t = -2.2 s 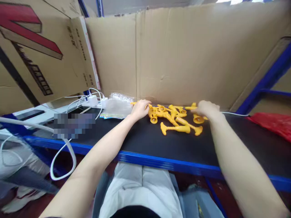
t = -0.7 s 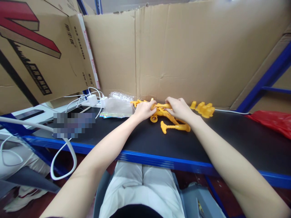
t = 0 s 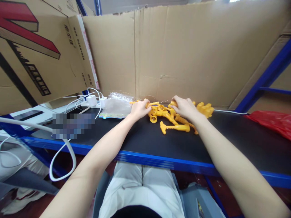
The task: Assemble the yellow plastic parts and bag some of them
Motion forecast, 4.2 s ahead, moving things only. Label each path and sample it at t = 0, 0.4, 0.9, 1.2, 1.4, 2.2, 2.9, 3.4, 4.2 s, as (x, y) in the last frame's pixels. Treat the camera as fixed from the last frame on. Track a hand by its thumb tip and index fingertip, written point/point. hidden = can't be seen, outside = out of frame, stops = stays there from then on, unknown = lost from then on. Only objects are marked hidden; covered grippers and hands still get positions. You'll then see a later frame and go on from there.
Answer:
yellow T-handle corkscrew: (148, 104) (146, 103) (147, 104) (144, 101) (138, 100) (140, 100) (141, 103) (141, 103) hidden
yellow plastic corkscrew sleeve: (176, 104) (203, 105) (214, 117) (214, 116) stops
yellow T-handle corkscrew: (195, 129) (195, 129) (195, 129) (195, 129) (195, 129) (195, 129) (195, 129) (195, 129) (159, 94)
yellow plastic corkscrew sleeve: (181, 120) (181, 120) (181, 120) (181, 120) (181, 120) (181, 120) (181, 120) (182, 118) (175, 95)
left hand: (150, 107)/(149, 103) (146, 105)/(145, 103) (146, 106)/(146, 104) (143, 104)/(144, 102) (140, 104)/(142, 101) (142, 108)/(144, 100) (143, 109)/(146, 107) (144, 108)/(145, 106) (157, 107)/(159, 96)
right hand: (172, 105)/(172, 102) (197, 105)/(203, 102) (211, 115)/(215, 113) unknown

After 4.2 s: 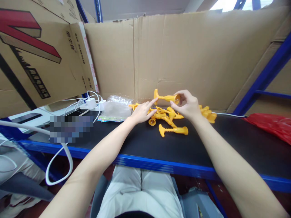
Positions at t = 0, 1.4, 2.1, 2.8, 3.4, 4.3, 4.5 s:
yellow T-handle corkscrew: (157, 97) (151, 108) (151, 109) (146, 104) (138, 102) (140, 101) (141, 102)
yellow plastic corkscrew sleeve: (173, 98) (165, 110) (165, 111) (177, 108) (190, 112) (210, 119) (210, 119)
left hand: (156, 110)/(158, 99) (151, 111)/(153, 103) (151, 112)/(153, 104) (145, 108)/(144, 106) (143, 106)/(142, 101) (142, 105)/(143, 102) (144, 111)/(144, 105)
right hand: (172, 102)/(174, 96) (161, 112)/(161, 108) (162, 111)/(162, 111) (174, 109)/(176, 106) unknown

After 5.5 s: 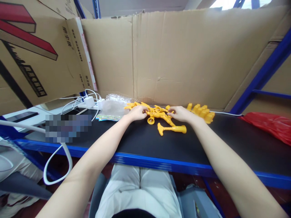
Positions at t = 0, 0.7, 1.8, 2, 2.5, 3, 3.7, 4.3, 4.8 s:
yellow T-handle corkscrew: hidden (146, 97) (149, 104) (149, 104) (149, 105) (149, 106) (150, 106) (145, 105) (138, 101)
yellow plastic corkscrew sleeve: hidden (160, 99) (163, 107) (163, 105) (163, 108) (163, 109) (165, 110) (188, 115) (209, 120)
left hand: (144, 114)/(148, 113) (146, 101)/(147, 99) (149, 107)/(151, 102) (150, 108)/(152, 103) (150, 109)/(152, 104) (150, 110)/(152, 105) (150, 110)/(152, 105) (145, 107)/(145, 105) (141, 103)/(142, 102)
right hand: (169, 114)/(169, 114) (164, 107)/(164, 95) (163, 108)/(161, 106) (167, 107)/(163, 105) (162, 109)/(162, 108) (162, 110)/(162, 108) (164, 111)/(164, 108) (185, 116)/(189, 115) (207, 119)/(208, 120)

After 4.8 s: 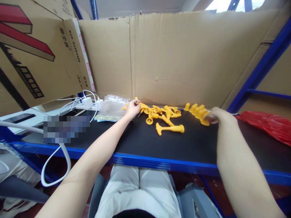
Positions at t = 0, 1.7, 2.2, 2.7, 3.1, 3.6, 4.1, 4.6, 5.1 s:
yellow plastic corkscrew sleeve: (206, 119) (200, 117) stops
yellow T-handle corkscrew: hidden hidden hidden hidden hidden (156, 99) (147, 107) (147, 109) (148, 109)
yellow plastic corkscrew sleeve: hidden hidden hidden hidden hidden (165, 101) (158, 109) stops
left hand: (139, 104)/(141, 103) (141, 110)/(141, 105) (140, 109)/(142, 105) (142, 111)/(144, 106) (143, 112)/(144, 106) (144, 110)/(146, 103) (145, 108)/(148, 104) (148, 112)/(149, 108) (148, 112)/(149, 108)
right hand: (204, 119)/(205, 119) (195, 114)/(197, 113) (158, 106)/(156, 105) (147, 107)/(145, 109) (150, 118)/(151, 117) (160, 103)/(159, 102) (154, 112)/(148, 110) (160, 108)/(157, 107) (158, 110)/(158, 108)

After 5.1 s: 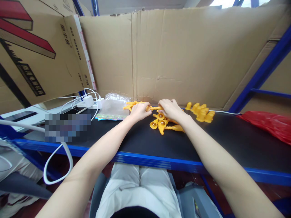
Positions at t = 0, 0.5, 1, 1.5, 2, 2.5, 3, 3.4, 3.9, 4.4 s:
yellow T-handle corkscrew: (149, 108) (149, 108) (149, 108) (149, 108) (149, 108) (147, 106) (137, 101) (138, 101) stops
yellow plastic corkscrew sleeve: (161, 108) (161, 109) (162, 108) (162, 109) (166, 108) (185, 103) (195, 111) stops
left hand: (150, 111)/(150, 106) (149, 111)/(149, 106) (149, 111)/(150, 106) (149, 112)/(150, 107) (148, 111)/(148, 106) (146, 109)/(145, 106) (139, 106)/(141, 102) (142, 107)/(143, 101) (140, 110)/(143, 103) (144, 110)/(143, 105)
right hand: (160, 109)/(159, 107) (160, 109)/(158, 108) (161, 109)/(159, 106) (160, 111)/(160, 108) (164, 110)/(162, 107) (180, 104)/(182, 102) (193, 111)/(196, 109) (192, 110)/(194, 109) (183, 104)/(183, 104) (163, 113)/(164, 112)

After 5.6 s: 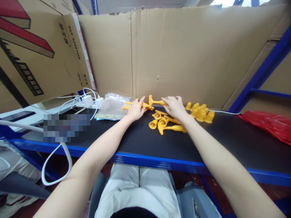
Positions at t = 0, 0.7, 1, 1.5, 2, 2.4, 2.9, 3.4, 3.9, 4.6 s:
yellow T-handle corkscrew: (151, 102) (148, 108) (148, 108) (147, 108) (147, 107) (138, 100) stops
yellow plastic corkscrew sleeve: (165, 103) (161, 107) (161, 108) (161, 108) (164, 105) (175, 98) (200, 102) (219, 128) (219, 128) (224, 123)
left hand: (145, 108)/(145, 98) (148, 110)/(148, 106) (147, 111)/(148, 107) (147, 110)/(147, 108) (146, 109)/(145, 105) (138, 105)/(141, 101) (140, 109)/(142, 102) (139, 110)/(142, 103) (141, 108)/(142, 103) (142, 109)/(142, 105)
right hand: (164, 105)/(161, 100) (159, 109)/(159, 107) (158, 110)/(158, 109) (158, 109)/(158, 108) (162, 106)/(161, 104) (173, 99)/(172, 96) (196, 103)/(199, 102) (204, 117)/(207, 117) (221, 121)/(220, 119) (221, 126)/(228, 125)

